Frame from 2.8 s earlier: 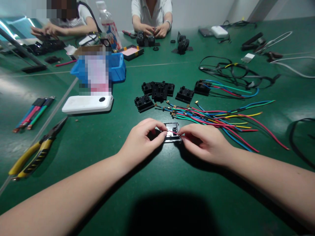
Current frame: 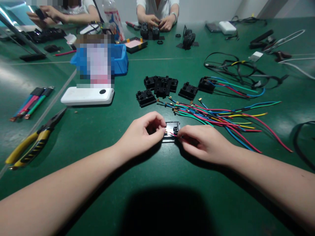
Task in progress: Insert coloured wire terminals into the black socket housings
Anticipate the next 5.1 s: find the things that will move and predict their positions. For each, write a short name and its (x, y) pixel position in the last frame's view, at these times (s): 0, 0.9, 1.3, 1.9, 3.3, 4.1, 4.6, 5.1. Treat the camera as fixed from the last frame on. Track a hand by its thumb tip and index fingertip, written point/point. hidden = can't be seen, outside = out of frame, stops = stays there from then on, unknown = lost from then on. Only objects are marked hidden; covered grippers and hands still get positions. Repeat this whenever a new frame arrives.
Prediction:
black socket housing: (170, 131) (170, 131) (169, 131) (169, 131) (173, 136) (175, 135) stops
short red wire with terminal: (177, 136) (176, 136) (176, 136) (175, 136) hidden hidden hidden (180, 143)
left hand: (164, 130)/(165, 129) (166, 132)/(166, 125) (166, 133)/(167, 122) (171, 141)/(170, 122) (173, 145)/(181, 129) (173, 144)/(180, 129) stops
right hand: (183, 143)/(179, 142) (183, 143)/(179, 142) (182, 143)/(179, 141) (184, 142)/(177, 141) (178, 146)/(173, 123) (180, 145)/(172, 125) stops

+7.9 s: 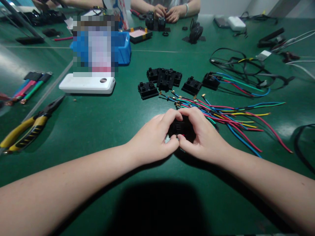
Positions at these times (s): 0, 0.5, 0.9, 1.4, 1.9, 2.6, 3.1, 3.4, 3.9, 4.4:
black socket housing: (179, 128) (179, 128) (177, 123) (169, 122) (171, 124) (173, 125) (173, 124) (173, 124) (174, 126) (174, 127)
short red wire with terminal: (181, 136) (183, 135) (179, 131) (175, 127) (185, 131) (187, 133) (186, 132) stops
bundle of coloured wires: (225, 115) (225, 115) (225, 115) (225, 115) (230, 112) (233, 110) (231, 110) (231, 109) (230, 109) (225, 110)
left hand: (176, 136)/(182, 125) (176, 136)/(182, 122) (174, 130)/(179, 117) (162, 122)/(165, 116) (164, 124)/(164, 117) (168, 127)/(168, 118) (169, 127)/(169, 118) (170, 127)/(169, 118) (171, 129)/(169, 120) (167, 120)/(165, 119)
right hand: (180, 137)/(176, 120) (180, 136)/(175, 119) (179, 130)/(179, 111) (179, 129)/(178, 111) (193, 110)/(192, 103) (195, 107)/(191, 105) (199, 105)/(196, 106) (201, 102)/(201, 105) (196, 109)/(195, 110) (190, 122)/(186, 121)

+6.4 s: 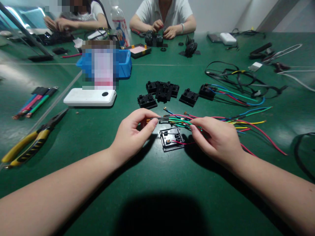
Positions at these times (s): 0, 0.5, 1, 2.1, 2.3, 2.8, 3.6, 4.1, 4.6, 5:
green wire with terminal: (190, 123) (185, 132) (185, 131) (184, 131) stops
left hand: (157, 121)/(159, 120) (170, 140)/(173, 135) (167, 137)/(174, 132) (173, 145)/(175, 133) (173, 144)/(172, 131) (170, 141)/(171, 131) (164, 135)/(168, 130) (162, 137)/(169, 131) (164, 133)/(167, 131) (164, 133)/(167, 132)
right hand: (192, 129)/(189, 127) (188, 137)/(184, 135) (189, 135)/(185, 133) (189, 139)/(183, 132) (188, 136)/(184, 130) (189, 134)/(185, 131) (188, 136)/(184, 133) stops

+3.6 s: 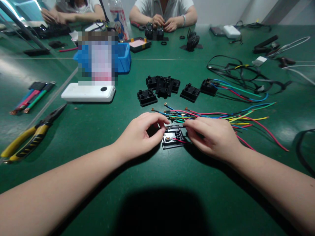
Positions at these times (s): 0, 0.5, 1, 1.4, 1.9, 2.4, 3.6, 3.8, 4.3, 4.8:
black socket housing: (173, 137) (172, 137) (172, 137) (172, 137) (172, 137) (172, 138) (171, 137) (170, 137) (170, 141) (169, 142)
short red wire with terminal: (182, 142) (182, 142) (181, 141) (182, 141) (181, 141) (182, 142) (182, 143) (181, 142) (176, 144) (175, 145)
green wire with terminal: (184, 126) (184, 126) (183, 126) (183, 126) (182, 126) (182, 127) (182, 127) (182, 127) (181, 136) (173, 134)
left hand: (164, 130)/(169, 125) (163, 132)/(169, 127) (164, 128)/(168, 126) (164, 128)/(168, 128) (164, 129)/(167, 130) (163, 129)/(167, 130) (171, 141)/(168, 129) (171, 143)/(168, 131) (175, 150)/(170, 135) (175, 150)/(171, 136)
right hand: (188, 131)/(185, 129) (188, 131)/(184, 129) (188, 132)/(184, 129) (188, 132)/(184, 130) (188, 132)/(183, 130) (188, 132)/(184, 130) (187, 133)/(182, 130) (186, 133)/(182, 129) (185, 140)/(172, 133) (186, 140)/(172, 135)

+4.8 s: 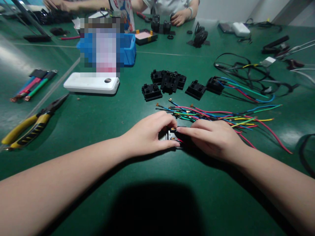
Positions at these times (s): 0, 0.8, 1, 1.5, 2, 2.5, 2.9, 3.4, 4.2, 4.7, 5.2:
black socket housing: (174, 138) (174, 138) (174, 138) (175, 138) (173, 139) (180, 128) (178, 125) (179, 126) (175, 136) (176, 141) (175, 142)
green wire with terminal: (178, 130) (178, 130) (178, 130) hidden hidden hidden hidden (194, 133) hidden hidden hidden
left hand: (180, 146)/(176, 132) (180, 146)/(175, 132) (180, 147)/(175, 132) (181, 146)/(175, 132) (172, 132)/(173, 128) (175, 128)/(178, 124) (178, 133)/(181, 117) (174, 135)/(182, 118) (177, 147)/(181, 132) (181, 148)/(185, 135) (179, 149)/(185, 137)
right hand: (191, 136)/(177, 131) (191, 137)/(177, 132) (191, 137)/(177, 131) (191, 137)/(177, 132) (189, 138)/(177, 132) (185, 139)/(185, 127) (189, 136)/(185, 130) (188, 135)/(187, 109) (189, 136)/(182, 129) (191, 139)/(185, 134) (191, 139)/(185, 134)

